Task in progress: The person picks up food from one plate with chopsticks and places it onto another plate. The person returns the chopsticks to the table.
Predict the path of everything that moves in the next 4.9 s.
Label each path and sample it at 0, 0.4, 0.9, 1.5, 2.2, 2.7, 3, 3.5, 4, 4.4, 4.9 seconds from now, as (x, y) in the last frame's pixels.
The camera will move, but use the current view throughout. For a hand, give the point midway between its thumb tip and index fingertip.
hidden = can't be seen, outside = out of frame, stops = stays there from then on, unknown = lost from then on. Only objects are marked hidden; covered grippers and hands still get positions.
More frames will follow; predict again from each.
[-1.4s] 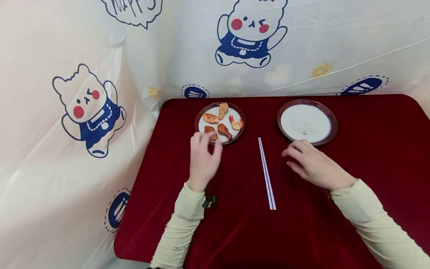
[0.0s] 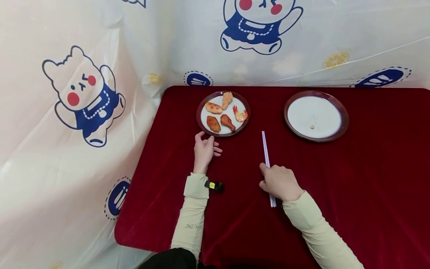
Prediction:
pair of lavender chopsticks: (268, 169) (268, 168) (268, 166) (296, 151) (295, 150) (294, 152) (301, 162) (300, 161) (302, 162) (305, 143) (261, 126)
right hand: (260, 180) (262, 179) (260, 179) (275, 153) (282, 151) (280, 155) (285, 162) (283, 162) (283, 161) (285, 140) (247, 123)

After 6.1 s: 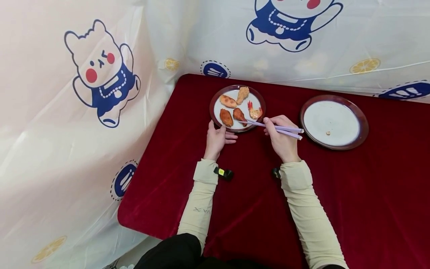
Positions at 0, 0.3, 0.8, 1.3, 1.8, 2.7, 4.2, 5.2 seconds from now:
pair of lavender chopsticks: (271, 127) (272, 127) (271, 129) (279, 128) (282, 128) (285, 128) (334, 121) (361, 127)
dark brown chicken drumstick: (239, 116) (239, 116) (240, 116) (245, 117) (246, 118) (247, 113) (290, 95) (320, 98)
right hand: (258, 121) (260, 122) (258, 129) (268, 124) (272, 124) (274, 124) (324, 112) (353, 117)

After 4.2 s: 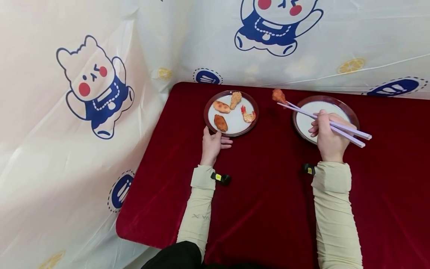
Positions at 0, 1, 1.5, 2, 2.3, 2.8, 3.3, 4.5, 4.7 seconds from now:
pair of lavender chopsticks: (322, 121) (349, 126) (349, 127) (344, 126) (341, 126) (342, 126) (345, 126) (329, 123) (320, 123)
dark brown chicken drumstick: (280, 97) (309, 99) (315, 108) stops
right hand: (313, 113) (341, 116) (341, 119) (335, 118) (333, 118) (332, 117) (336, 117) (318, 115) (308, 115)

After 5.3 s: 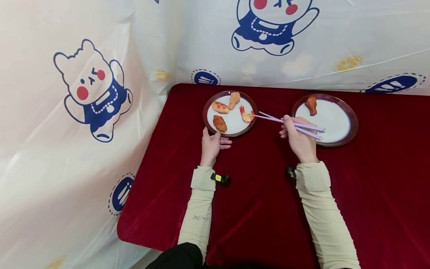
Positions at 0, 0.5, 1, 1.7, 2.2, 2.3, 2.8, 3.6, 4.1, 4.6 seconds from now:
pair of lavender chopsticks: (289, 124) (274, 121) (269, 120) (261, 117) (266, 124) (266, 124) (267, 125) (269, 125) (273, 124) (274, 123)
right hand: (277, 118) (262, 118) (257, 117) (249, 115) (254, 121) (254, 122) (255, 124) (259, 123) (261, 121) (262, 119)

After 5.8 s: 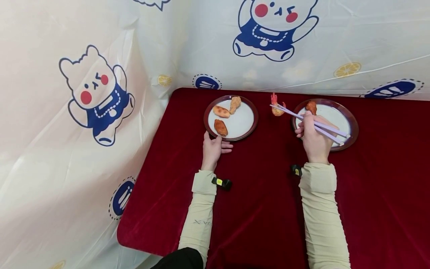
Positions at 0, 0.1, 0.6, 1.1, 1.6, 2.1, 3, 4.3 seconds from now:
pair of lavender chopsticks: (310, 123) (315, 122) (337, 124) (344, 127) (340, 128) (337, 128) (343, 130) (336, 128)
shrimp with red tail: (277, 107) (282, 107) (300, 108) (308, 113) (306, 122) (305, 123) (303, 121) (302, 119)
right hand: (298, 116) (302, 115) (325, 115) (332, 117) (331, 119) (328, 120) (331, 121) (323, 121)

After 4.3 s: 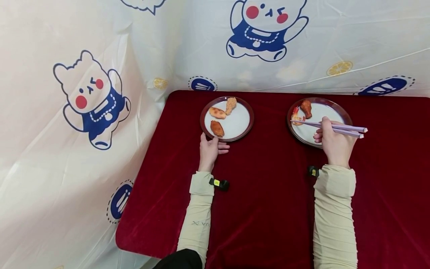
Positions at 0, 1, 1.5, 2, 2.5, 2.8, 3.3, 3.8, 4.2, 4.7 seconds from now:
pair of lavender chopsticks: (329, 126) (262, 129) (255, 129) (248, 130) (246, 131) (251, 131) (266, 132) (279, 130) stops
brown chicken wing: (217, 129) (217, 129) (217, 129) (214, 129) (213, 129) (217, 129) (229, 129) (241, 122) stops
right hand: (316, 120) (252, 123) (245, 124) (239, 125) (239, 126) (245, 126) (259, 126) (273, 123) stops

